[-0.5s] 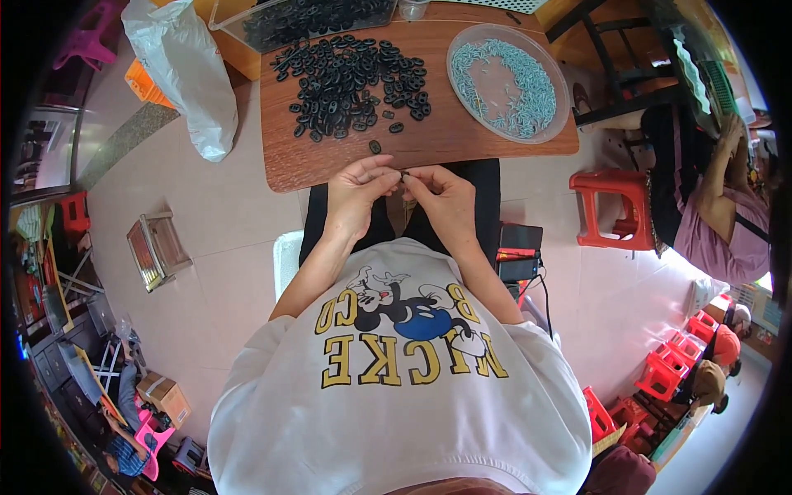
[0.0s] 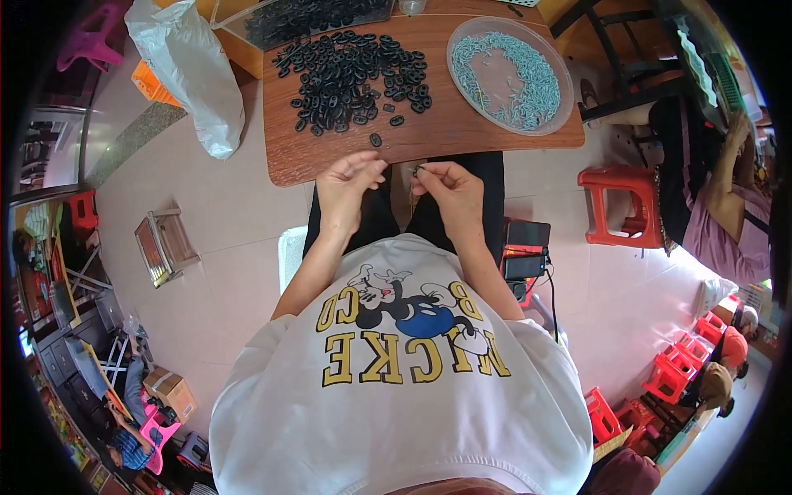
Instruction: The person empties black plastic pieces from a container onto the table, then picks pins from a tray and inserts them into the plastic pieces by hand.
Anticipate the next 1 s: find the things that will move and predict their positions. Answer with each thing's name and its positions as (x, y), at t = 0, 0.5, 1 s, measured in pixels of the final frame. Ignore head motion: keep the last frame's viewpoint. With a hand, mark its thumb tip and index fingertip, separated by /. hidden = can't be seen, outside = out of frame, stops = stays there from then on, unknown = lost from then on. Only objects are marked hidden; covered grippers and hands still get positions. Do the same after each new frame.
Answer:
black oval plastic piece: (416, 171) (415, 171) (396, 160)
left hand: (378, 166)/(377, 156) (374, 149)/(375, 134) (370, 150)/(374, 141)
right hand: (421, 174)/(419, 171) (420, 175)/(417, 170) (404, 163)/(401, 156)

